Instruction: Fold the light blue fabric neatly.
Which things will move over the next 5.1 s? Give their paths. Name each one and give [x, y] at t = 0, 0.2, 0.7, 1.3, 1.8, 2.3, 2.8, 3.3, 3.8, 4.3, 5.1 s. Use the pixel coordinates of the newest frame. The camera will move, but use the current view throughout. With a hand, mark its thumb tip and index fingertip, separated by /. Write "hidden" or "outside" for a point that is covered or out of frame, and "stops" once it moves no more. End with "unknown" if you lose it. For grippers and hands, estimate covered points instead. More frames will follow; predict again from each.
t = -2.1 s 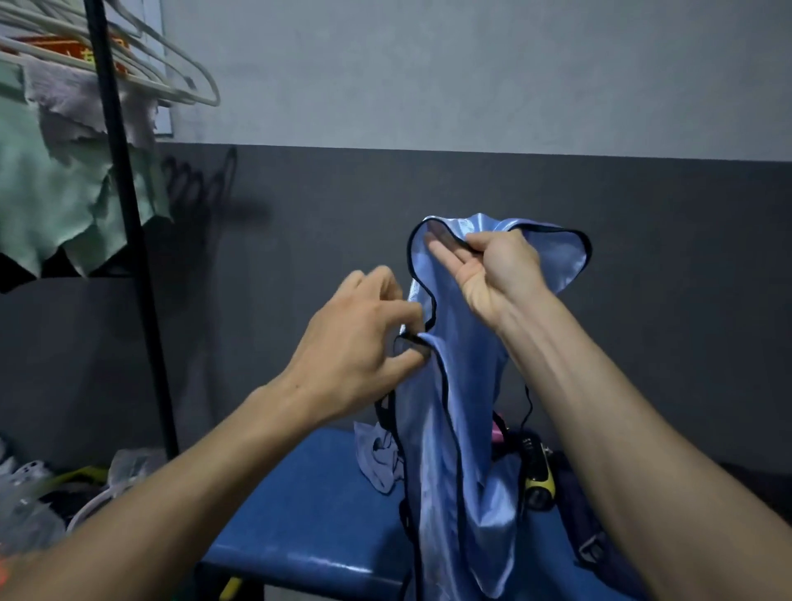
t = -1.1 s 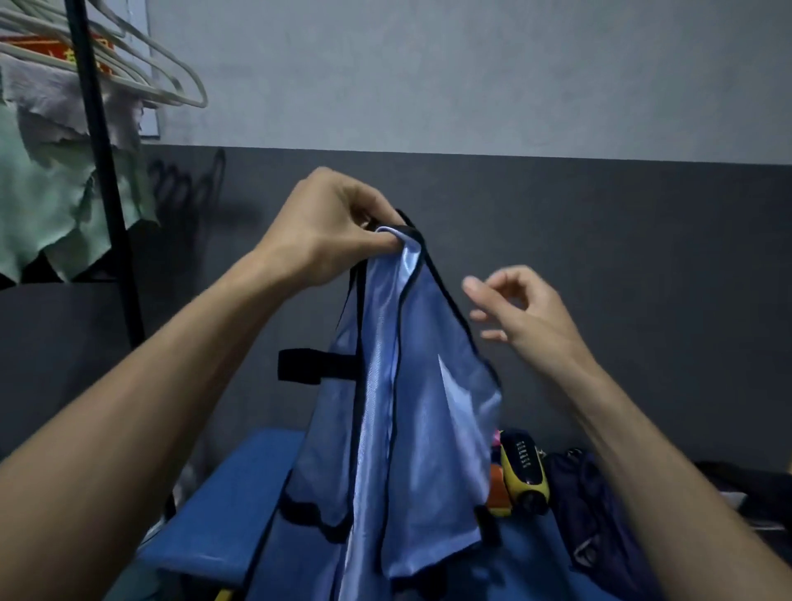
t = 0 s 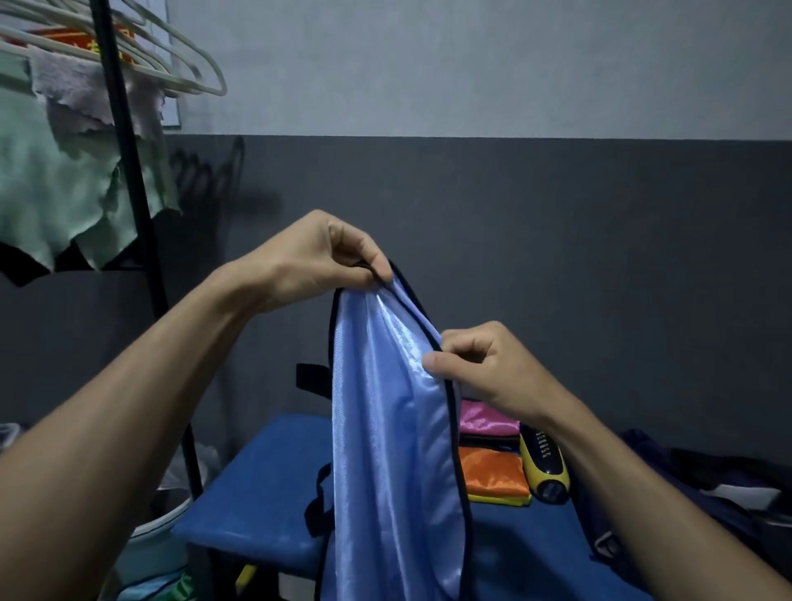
light blue satin vest with black trim: [394, 446] [390, 453] [385, 463] [382, 468] [391, 483] [385, 475] [422, 475] [419, 462] [502, 465] [553, 476] [495, 473]
left hand: [376, 288]/[385, 281] [372, 282]/[385, 275] [335, 275]/[345, 268] [402, 304]/[421, 307] [384, 306]/[398, 311] [392, 303]/[408, 305] [349, 298]/[365, 293] [326, 290]/[343, 280] [342, 360]/[340, 352] [385, 457]/[389, 446] [344, 354]/[341, 366]
right hand: [421, 359]/[454, 385] [425, 409]/[455, 415] [475, 465]/[511, 477] [406, 346]/[419, 331] [448, 379]/[427, 389] [393, 397]/[440, 425] [511, 434]/[554, 449] [565, 450]/[616, 455] [624, 291]/[628, 291] [609, 255]/[605, 247] [609, 297]/[603, 278]

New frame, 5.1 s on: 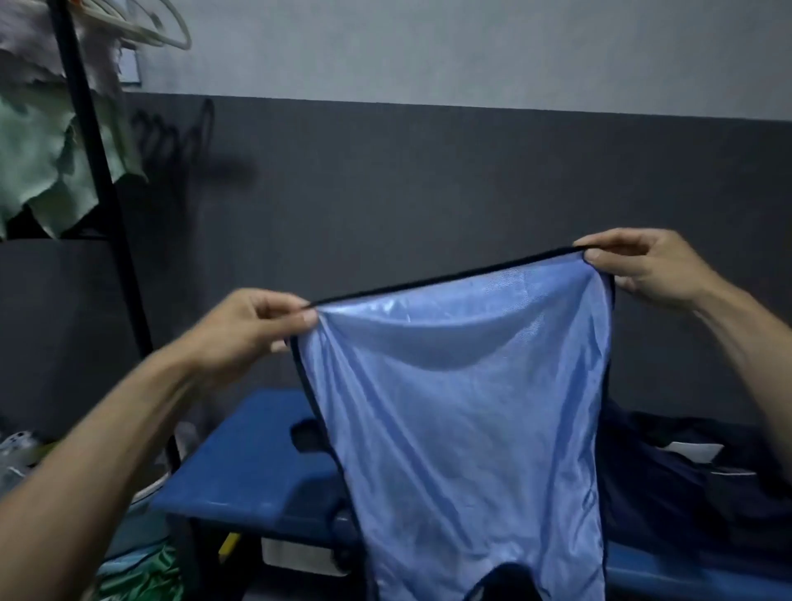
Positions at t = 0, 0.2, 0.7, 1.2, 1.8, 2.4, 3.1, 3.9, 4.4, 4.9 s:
light blue satin vest with black trim: [470, 427] [410, 425] [468, 419] [443, 445] [352, 419] [403, 360] [422, 464] [425, 498] [390, 481] [395, 501]
left hand: [323, 316]/[320, 330] [294, 287]/[303, 287] [303, 329]/[309, 302] [441, 286]/[450, 292] [340, 225]/[347, 233] [249, 220]/[257, 227] [249, 419]/[250, 413] [247, 457]/[252, 472] [260, 398]/[261, 413] [278, 455]/[268, 468]
right hand: [581, 262]/[576, 245] [585, 298]/[569, 280] [570, 231]/[573, 237] [431, 270]/[444, 270] [457, 482]/[445, 454] [564, 292]/[575, 297] [593, 455]/[602, 455] [596, 475]/[588, 468] [561, 480]/[563, 479] [534, 501]/[546, 508]

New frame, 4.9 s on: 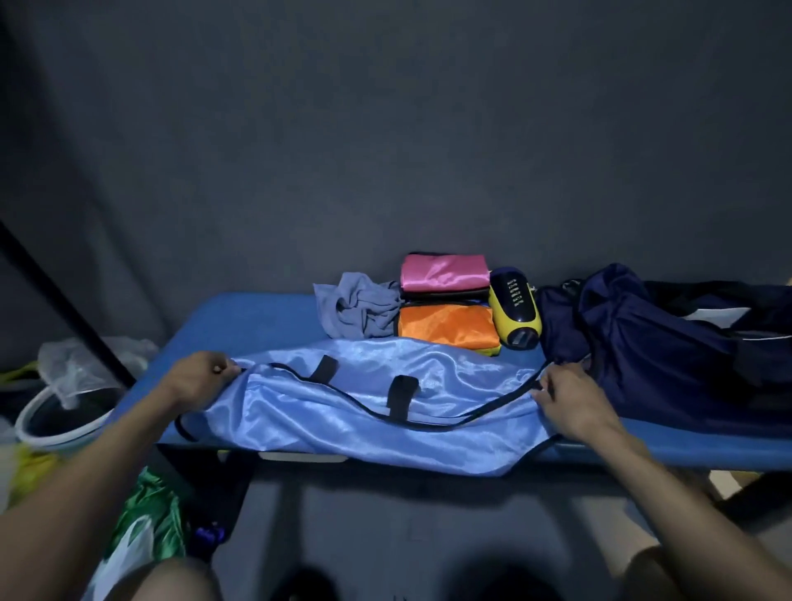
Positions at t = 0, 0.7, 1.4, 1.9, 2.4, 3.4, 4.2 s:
light blue satin vest with black trim: [377, 406] [409, 375] [430, 370] [444, 374] [442, 369] [368, 371] [380, 418]
left hand: [236, 371]/[224, 387] [264, 378]/[256, 394] [301, 462]/[296, 464] [295, 468]/[296, 470] [288, 452]/[289, 454] [302, 270]/[289, 296] [289, 286]/[293, 326]
right hand: [536, 390]/[550, 397] [500, 339]/[490, 322] [300, 399]/[289, 386] [322, 401]/[329, 384] [312, 372]/[311, 363] [374, 222]/[365, 243] [341, 247]/[337, 256]

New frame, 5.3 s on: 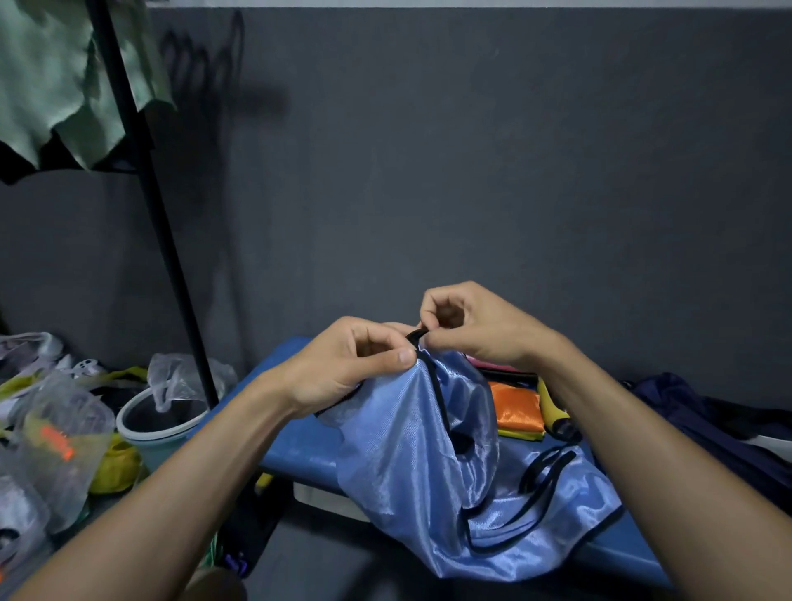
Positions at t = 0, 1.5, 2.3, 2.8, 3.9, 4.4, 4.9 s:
light blue satin vest with black trim: [445, 477] [449, 360] [409, 375] [458, 396] [486, 410] [497, 407] [463, 401]
left hand: [414, 358]/[410, 377] [280, 212]/[258, 171] [245, 173]/[238, 205] [297, 238]/[283, 224] [304, 286]/[314, 280] [316, 292]/[307, 287] [300, 256]/[294, 247]
right hand: [425, 346]/[439, 336] [632, 162]/[646, 158] [672, 240]/[643, 250] [645, 235]/[644, 239] [686, 198]/[654, 205] [674, 188]/[666, 201] [638, 253]/[630, 247]

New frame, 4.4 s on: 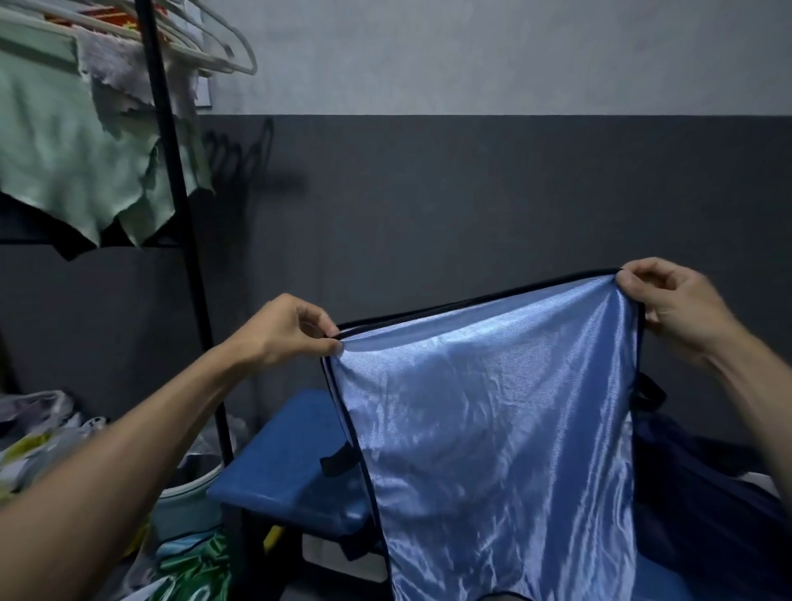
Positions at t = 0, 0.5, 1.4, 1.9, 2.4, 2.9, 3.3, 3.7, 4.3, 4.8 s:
light blue satin vest with black trim: [501, 446] [472, 443] [456, 465] [443, 519] [425, 531] [437, 537] [467, 514] [479, 501] [468, 469] [510, 463]
left hand: [343, 350]/[335, 346] [329, 320]/[325, 313] [330, 369]/[334, 375] [432, 398]/[432, 377] [428, 390]/[436, 384] [426, 366]/[448, 377] [460, 456]/[450, 416] [440, 475]/[420, 470] [432, 345]/[408, 335] [498, 315]/[469, 343]
right hand: [620, 269]/[621, 274] [607, 312]/[600, 307] [578, 357]/[581, 358] [443, 391]/[444, 394] [440, 391]/[441, 399] [449, 392]/[449, 389] [494, 372]/[487, 371] [502, 360]/[497, 357] [534, 347]/[524, 340] [509, 319]/[494, 310]

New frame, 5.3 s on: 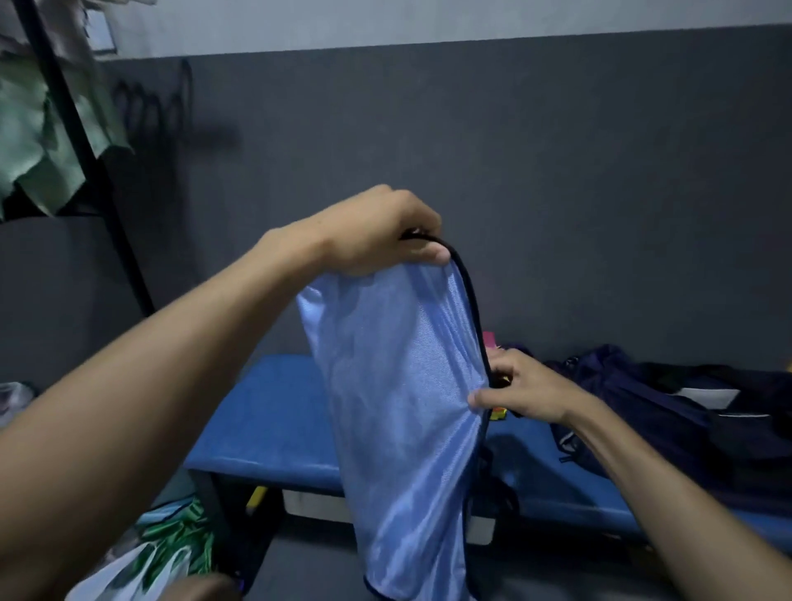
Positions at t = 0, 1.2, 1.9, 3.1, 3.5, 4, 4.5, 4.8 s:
light blue satin vest with black trim: [402, 409] [372, 432] [348, 426] [335, 418] [332, 414] [322, 410] [343, 433] [342, 434]
left hand: [447, 253]/[420, 253] [263, 377]/[249, 391] [289, 385]/[284, 377] [404, 423]/[401, 430] [400, 411]/[397, 419] [391, 389]/[387, 396] [417, 460]/[417, 455] [411, 439]/[411, 427]
right hand: [472, 404]/[470, 402] [392, 386]/[384, 382] [462, 398]/[466, 391] [506, 432]/[505, 427] [494, 441]/[486, 415] [513, 402]/[501, 381] [536, 465]/[512, 454] [501, 438]/[525, 449]

